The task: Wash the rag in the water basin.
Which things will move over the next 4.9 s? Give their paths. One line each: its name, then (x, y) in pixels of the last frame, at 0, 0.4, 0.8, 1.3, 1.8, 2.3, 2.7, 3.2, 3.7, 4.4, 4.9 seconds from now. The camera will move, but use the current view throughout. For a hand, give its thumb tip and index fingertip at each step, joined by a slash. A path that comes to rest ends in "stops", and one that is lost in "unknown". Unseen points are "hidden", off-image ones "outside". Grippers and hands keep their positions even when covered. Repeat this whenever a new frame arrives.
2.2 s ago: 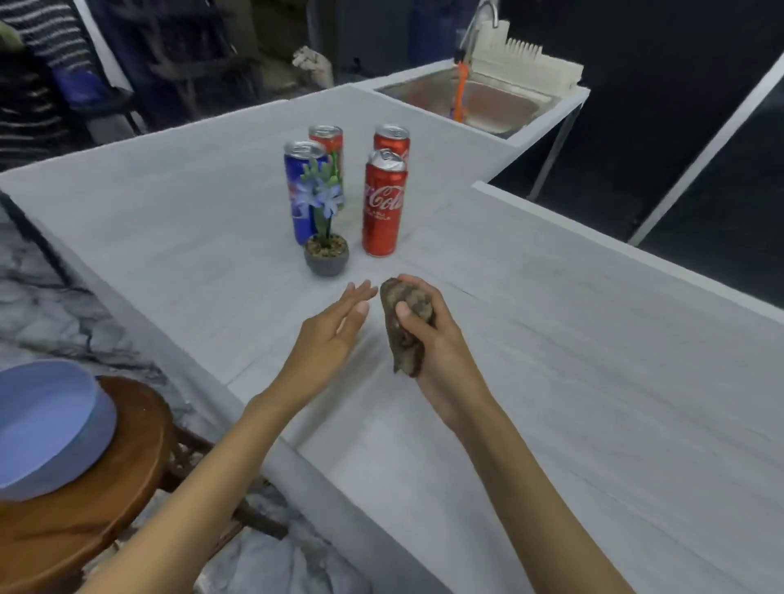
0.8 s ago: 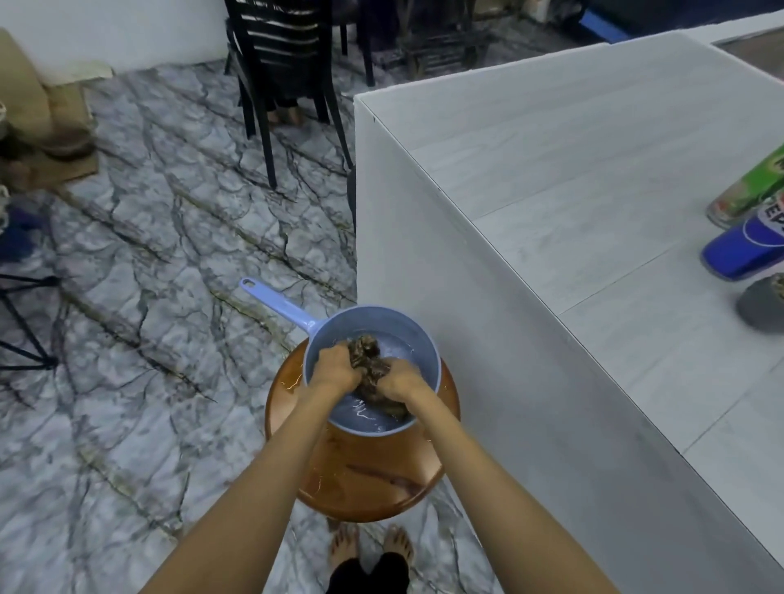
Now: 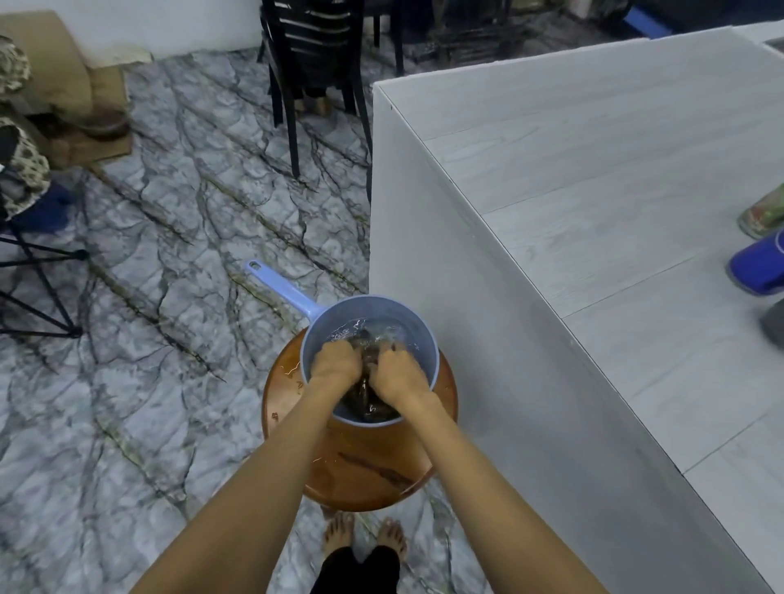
brown striped rag: (366, 383) (354, 383) (358, 358) (363, 390) (354, 361) (366, 341) (349, 349) (373, 362) (363, 381) (365, 385) (370, 360)
left hand: (355, 343)/(347, 359) (359, 343)/(354, 355) (377, 306)/(379, 313) (355, 358)/(349, 357) (383, 311)/(386, 332) (399, 345)/(392, 314) (380, 326)/(374, 321) (362, 356)/(350, 344) (376, 353)/(378, 359) (350, 345)/(349, 347) (392, 332)/(389, 336)
right hand: (378, 361)/(380, 347) (361, 350)/(363, 332) (381, 313)/(357, 343) (361, 349)/(369, 340) (355, 320)/(367, 316) (366, 377)/(372, 349) (350, 366)/(354, 350) (385, 352)/(385, 340) (371, 338)/(375, 351) (381, 345)/(378, 352) (354, 377)/(360, 331)

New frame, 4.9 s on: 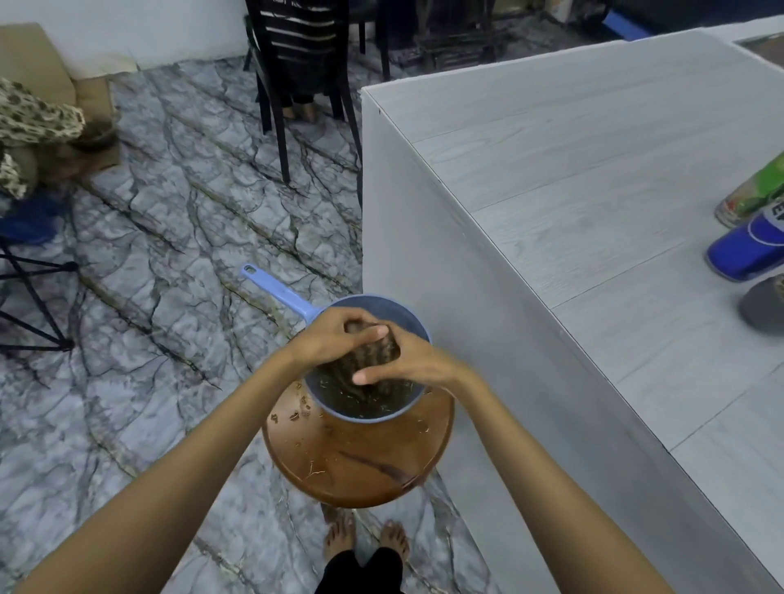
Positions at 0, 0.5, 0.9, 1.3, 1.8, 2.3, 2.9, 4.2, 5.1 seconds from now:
brown striped rag: (366, 356) (368, 332) (368, 356) (368, 355) (361, 356) (359, 342) (366, 316) (374, 364) (378, 328)
left hand: (387, 328)/(385, 333) (396, 302)/(395, 299) (369, 320)/(369, 317) (352, 365)/(343, 350) (348, 350)/(353, 337) (356, 335)/(384, 325) (362, 309)/(389, 287) (362, 375)/(353, 343) (384, 347)/(383, 324)
right hand: (352, 374)/(356, 329) (351, 356)/(361, 343) (389, 365)/(390, 362) (391, 362)/(392, 353) (365, 375)/(370, 360) (334, 356)/(329, 324) (365, 348)/(361, 349) (362, 341)/(371, 332) (361, 321)/(359, 295)

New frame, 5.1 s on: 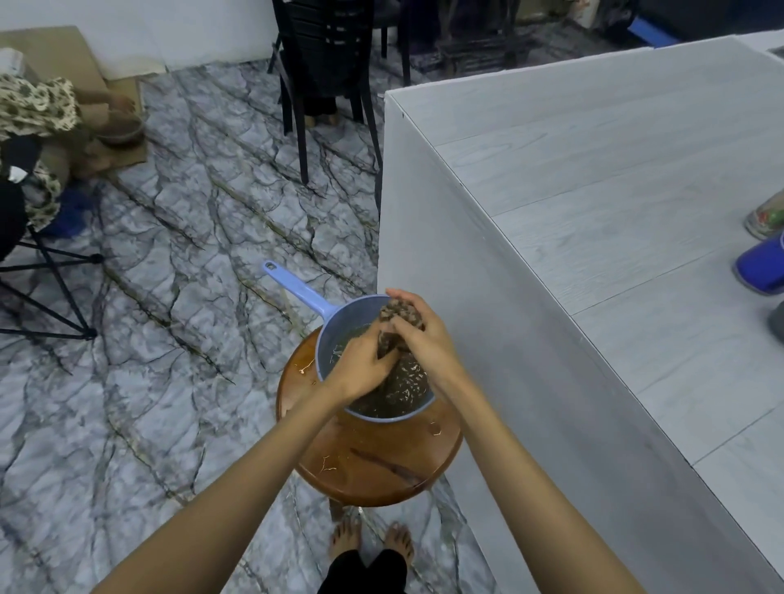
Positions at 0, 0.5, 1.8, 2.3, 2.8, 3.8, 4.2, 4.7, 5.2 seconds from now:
brown striped rag: (396, 328) (380, 350) (372, 334) (373, 327) (382, 325) (380, 330) (363, 301) (362, 289) (369, 269)
left hand: (400, 347)/(400, 325) (391, 354)/(389, 355) (397, 350)/(389, 321) (391, 349)/(377, 320) (400, 353)/(351, 302) (410, 347)/(404, 359) (421, 327)/(427, 325) (409, 295)/(430, 268) (400, 272)/(407, 278)
right hand: (379, 320)/(378, 295) (377, 274)/(382, 332) (392, 358)/(386, 348) (386, 344)/(393, 313) (368, 291)/(365, 289) (343, 284)/(371, 314) (426, 240)/(369, 264) (357, 360)/(347, 363) (368, 323)/(365, 326)

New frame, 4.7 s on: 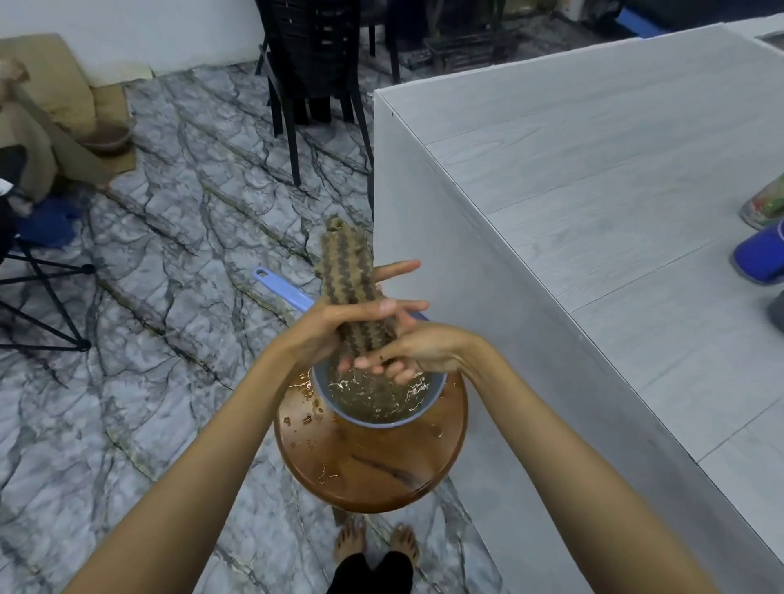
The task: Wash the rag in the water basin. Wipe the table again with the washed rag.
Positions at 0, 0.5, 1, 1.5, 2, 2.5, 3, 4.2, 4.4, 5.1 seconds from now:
brown striped rag: (355, 294) (363, 272) (368, 288) (486, 256) outside outside outside outside outside outside
left hand: (403, 299)/(423, 271) (394, 275)/(401, 280) (410, 273)/(407, 291) (522, 242)/(543, 264) outside outside outside outside outside outside
right hand: (353, 366)/(343, 370) (364, 327)/(361, 330) (349, 368)/(346, 345) (507, 280)/(503, 266) outside outside outside outside outside outside

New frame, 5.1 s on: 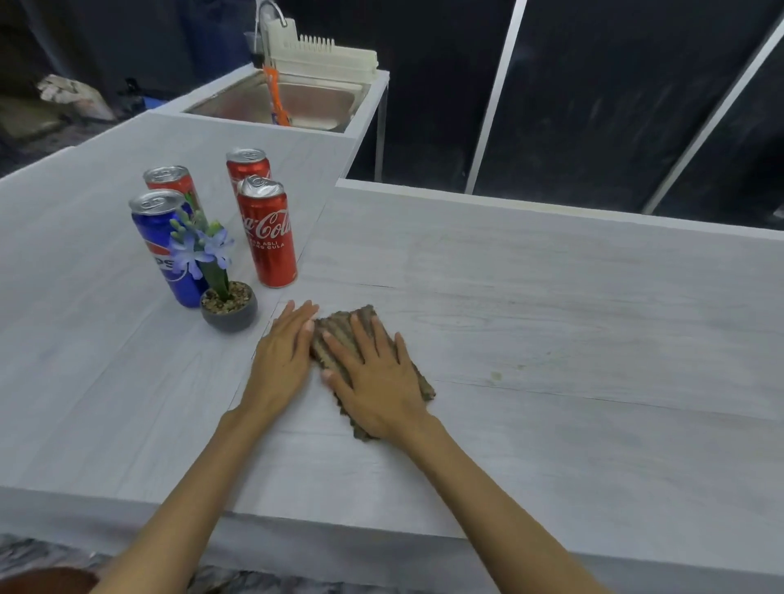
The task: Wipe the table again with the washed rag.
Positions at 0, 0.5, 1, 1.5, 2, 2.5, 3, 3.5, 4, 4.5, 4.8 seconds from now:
brown striped rag: (368, 365) (394, 348) (505, 339) (701, 420) (783, 385) (691, 324) (627, 304) (539, 281) (449, 243) (451, 247) (448, 335)
left hand: (308, 322)/(317, 301) (345, 328)/(339, 298) (445, 335)/(439, 301) (565, 375)/(558, 337) (591, 353)/(569, 318) (528, 319)/(508, 285) (507, 274)/(491, 248) (478, 262)/(456, 238) (413, 261)/(392, 236) (384, 277)/(374, 248) (377, 289)/(370, 256)
right hand: (327, 369)/(326, 325) (362, 338)/(372, 303) (477, 326)/(492, 299) (657, 392)/(678, 367) (736, 361)/(752, 341) (660, 315)/(657, 292) (594, 306)/(577, 278) (503, 296)/(488, 266) (419, 253)/(411, 229) (432, 245)/(432, 226) (427, 350)/(419, 309)

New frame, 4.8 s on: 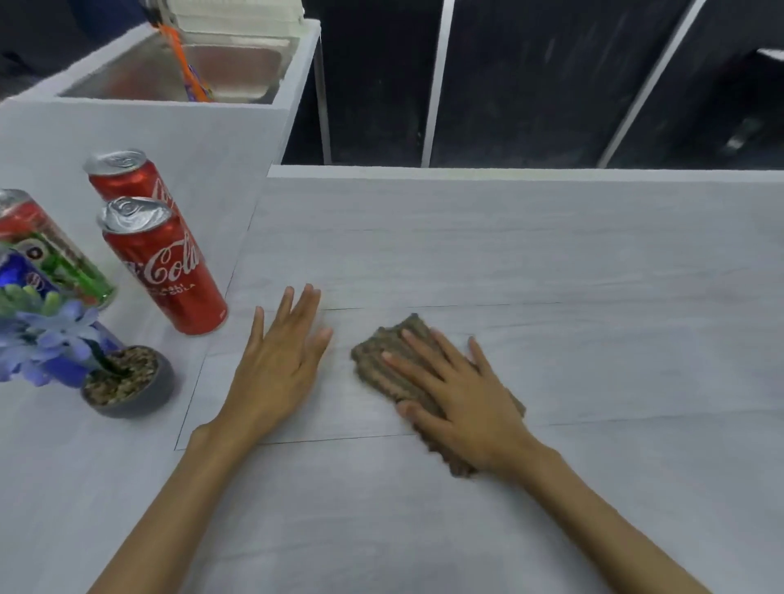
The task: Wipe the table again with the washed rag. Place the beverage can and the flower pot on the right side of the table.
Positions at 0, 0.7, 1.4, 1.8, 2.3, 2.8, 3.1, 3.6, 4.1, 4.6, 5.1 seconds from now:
brown striped rag: (430, 388) (621, 326) (564, 285) (377, 448) (314, 388) (326, 495) (160, 541) (171, 521) (171, 521) (171, 521) hidden
blue Pepsi can: (47, 318) (47, 318) (47, 318) (47, 318) (47, 318) (47, 318) (47, 318) (47, 318) (62, 314) (82, 193) (463, 181)
red Coca-Cola can with dented top: (165, 267) (165, 267) (165, 267) (165, 267) (165, 267) (165, 267) (165, 267) (165, 267) (185, 267) (302, 213) (537, 175)
left hand: (331, 326)/(316, 280) (420, 317)/(407, 279) (397, 336)/(372, 295) (309, 387)/(288, 339) (236, 429)/(230, 369) (142, 494)/(170, 414) (47, 504)/(86, 431) outside (43, 300)/outside (71, 141)/(12, 35) (506, 142)/(482, 92)
right hand: (405, 399)/(388, 343) (591, 314)/(605, 283) (542, 280)/(547, 250) (359, 494)/(324, 434) (264, 404)/(271, 348) (233, 514)/(301, 436) outside/(130, 478) (117, 271)/(136, 214) (106, 278)/(173, 223) (255, 203)/(304, 162) (530, 152)/(560, 128)

